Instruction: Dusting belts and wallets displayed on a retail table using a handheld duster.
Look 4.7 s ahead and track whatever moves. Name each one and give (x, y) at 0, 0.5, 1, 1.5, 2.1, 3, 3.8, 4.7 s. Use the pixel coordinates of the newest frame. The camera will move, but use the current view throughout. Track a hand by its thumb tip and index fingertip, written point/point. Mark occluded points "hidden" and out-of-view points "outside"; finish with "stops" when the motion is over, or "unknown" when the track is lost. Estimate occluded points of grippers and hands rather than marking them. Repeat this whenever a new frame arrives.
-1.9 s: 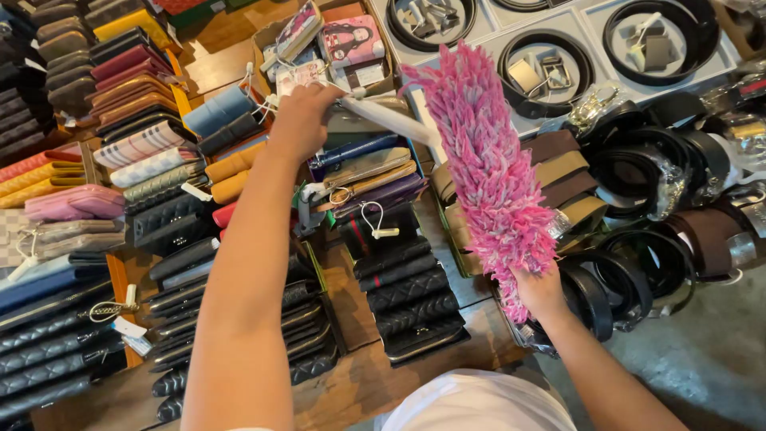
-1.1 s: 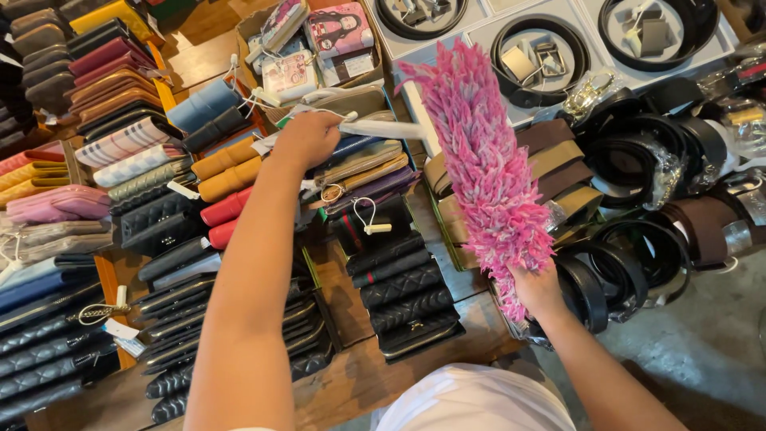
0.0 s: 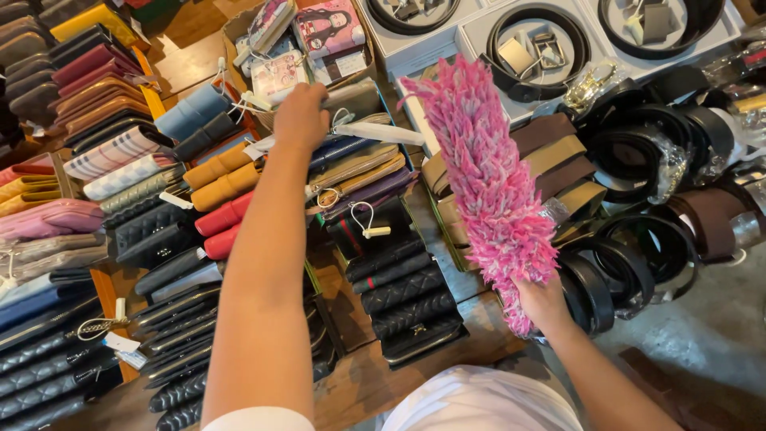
pink fluffy duster: (488, 182) (449, 180) (473, 155) (462, 159) (423, 166) (526, 152) (630, 187) (658, 213)
beige zip wallet with triangle logo: (340, 98) (286, 62) (359, 161) (360, 158) (310, 154) (324, 108) (336, 118) (336, 118)
left hand: (325, 113)/(324, 98) (274, 74)/(252, 58) (326, 165)/(317, 149) (322, 155)/(321, 145) (319, 170)/(349, 171) (294, 116)/(305, 93) (312, 133)/(314, 114) (516, 294)/(512, 254)
right hand: (513, 274)/(514, 255) (495, 272)/(492, 266) (516, 255)/(510, 247) (514, 255)/(509, 244) (487, 258)/(481, 241) (539, 271)/(527, 258) (586, 289)/(593, 267) (616, 329)/(625, 307)

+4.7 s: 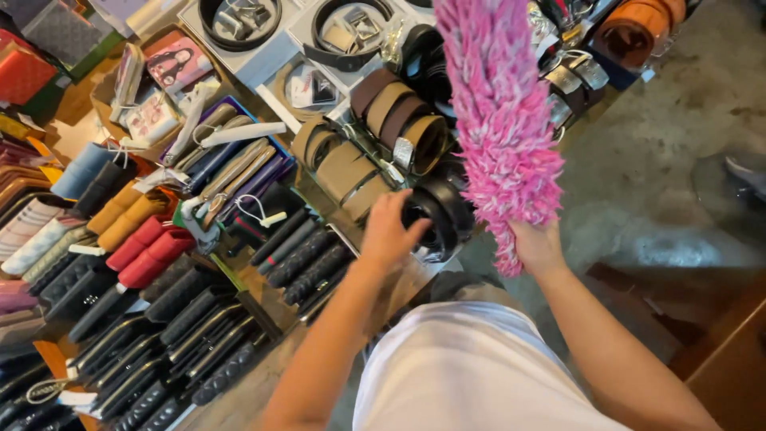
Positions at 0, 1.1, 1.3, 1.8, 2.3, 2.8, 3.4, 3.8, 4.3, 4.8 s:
pink fluffy duster: (500, 108) (457, 154) (469, 159) (484, 159) (477, 147) (444, 173) (517, 122) (518, 130) (494, 143) (502, 143)
coiled black leather belt: (429, 223) (393, 225) (388, 220) (409, 183) (410, 171) (375, 183) (392, 174) (388, 202) (400, 225) (411, 223)
left hand: (421, 219)/(404, 186) (389, 215)/(392, 217) (376, 215)/(383, 216) (382, 182)/(402, 190) (348, 159)/(379, 166) (333, 161)/(352, 173) (332, 171)/(360, 180) (359, 211)/(377, 207) (385, 233)/(393, 233) (423, 236)/(413, 231)
right hand: (508, 215)/(509, 195) (492, 250)/(489, 228) (491, 265)/(490, 242) (543, 250)/(533, 236) (548, 245)/(546, 213) (521, 255)/(518, 231) (541, 219)/(546, 191) (543, 224)/(546, 200) (540, 236)/(544, 207) (548, 234)/(550, 207)

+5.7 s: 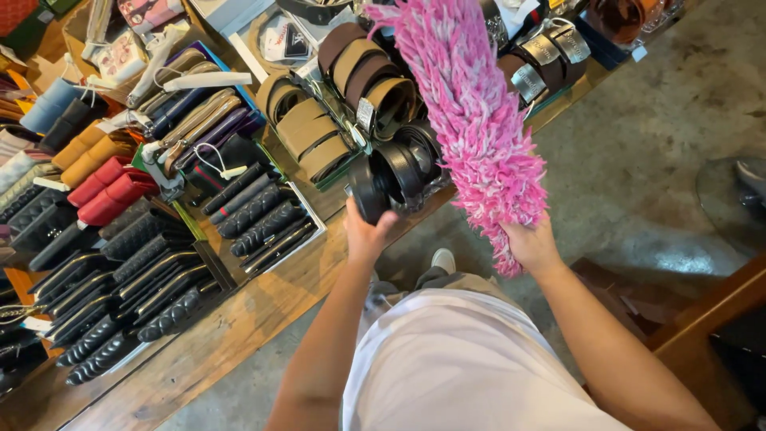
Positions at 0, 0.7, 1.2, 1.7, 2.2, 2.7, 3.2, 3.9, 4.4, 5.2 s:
pink fluffy duster: (469, 120) (470, 114) (471, 103) (470, 108) (464, 123) (479, 113) (522, 90) (437, 126) (443, 116) (495, 115)
coiled black leather belt: (397, 174) (397, 174) (399, 166) (392, 165) (385, 147) (398, 130) (396, 115) (360, 103) (371, 114) (389, 129)
left hand: (392, 210)/(366, 197) (371, 213)/(346, 196) (426, 185)/(382, 152) (415, 177)/(374, 144) (396, 171)/(362, 134) (402, 162)/(365, 111) (366, 102)/(341, 77) (330, 97)/(316, 65) (344, 129)/(333, 88) (402, 163)/(397, 134)
right hand: (499, 217)/(497, 193) (497, 213)/(497, 192) (498, 209)/(495, 185) (500, 214)/(492, 204) (494, 211)/(489, 197) (521, 206)/(522, 184) (537, 190)/(541, 161) (497, 224)/(500, 186) (496, 219)/(498, 189) (520, 217)/(516, 206)

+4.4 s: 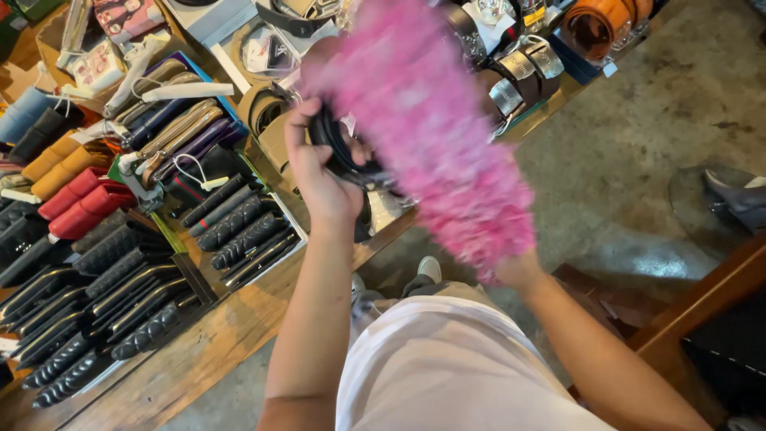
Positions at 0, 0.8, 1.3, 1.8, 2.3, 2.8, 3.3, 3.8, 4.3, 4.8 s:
pink fluffy duster: (425, 134) (477, 133) (475, 139) (473, 133) (483, 128) (476, 132) (480, 135) (476, 138) (462, 125) (475, 116)
coiled black leather belt: (349, 141) (369, 151) (375, 170) (384, 173) (407, 167) stops
coiled black leather belt: (408, 165) (408, 165) (408, 165) (408, 165) (408, 165) (408, 165) (408, 158) (402, 125) (389, 89) (391, 90)
left hand: (325, 147)/(315, 106) (385, 179)/(380, 149) (389, 192)/(380, 164) (405, 199)/(387, 175) (408, 211)/(392, 179) (388, 187)/(411, 149) (382, 165)/(407, 143) (370, 129)/(382, 104) (377, 112)/(360, 83) (378, 96)/(367, 87)
right hand: (477, 236)/(478, 207) (500, 232)/(496, 222) (502, 229)/(498, 216) (499, 222)/(495, 210) (499, 224)/(495, 215) (493, 228)/(493, 211) (496, 234)/(489, 228) (493, 228)/(492, 213) (490, 228)/(491, 209) (497, 210)/(490, 202)

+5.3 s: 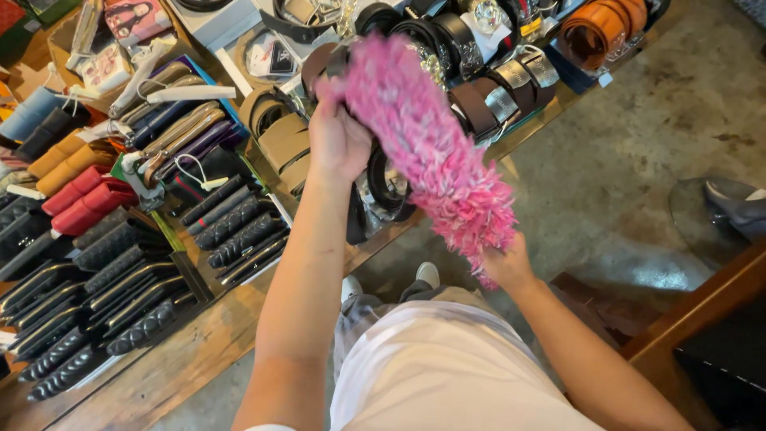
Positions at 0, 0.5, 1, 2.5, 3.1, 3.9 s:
pink fluffy duster: (425, 150) (474, 137) (480, 103) (409, 72) (411, 85) (388, 97)
coiled black leather belt: (390, 186) (390, 186) (390, 186) (370, 154) (382, 165) hidden
coiled black leather belt: (356, 102) (351, 99) (357, 153) (346, 176) (355, 177) (365, 186)
left hand: (335, 84)/(352, 66) (322, 78)/(345, 74) (346, 130)/(350, 120) (338, 168)/(344, 155) (354, 176)/(358, 167) (371, 189)/(368, 187)
right hand: (479, 243)/(474, 232) (494, 234)/(488, 228) (465, 199)/(479, 175) (389, 155)/(393, 142) (404, 171)/(399, 158) (386, 188)/(388, 176)

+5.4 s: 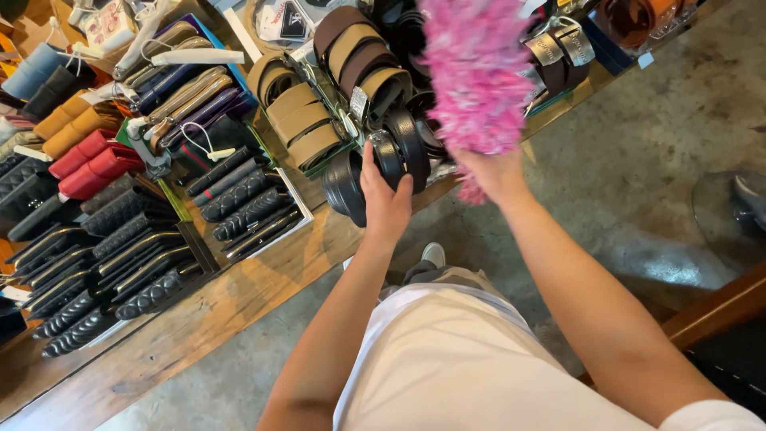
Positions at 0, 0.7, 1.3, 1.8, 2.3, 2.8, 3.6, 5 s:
pink fluffy duster: (476, 60) (577, 94) (558, 107) (518, 92) (477, 77) (486, 77) (513, 37) (436, 68)
coiled black leather belt: (385, 162) (392, 185) stops
coiled black leather belt: (431, 120) (431, 120) (482, 121) (503, 107) (493, 109) (470, 100) (462, 44) hidden
left hand: (408, 178)/(366, 144) (455, 112)/(452, 79) (484, 123)/(471, 101) (466, 133)/(457, 117) (444, 150)/(453, 121) (425, 148)/(423, 119) (392, 79)/(404, 79) (380, 9)/outside
right hand: (455, 149)/(473, 122) (507, 184)/(533, 160) (486, 193)/(495, 180) (466, 193)/(476, 177) (455, 188)/(461, 165) (461, 185)/(467, 164) (473, 141)/(470, 133) (493, 175)/(495, 136)

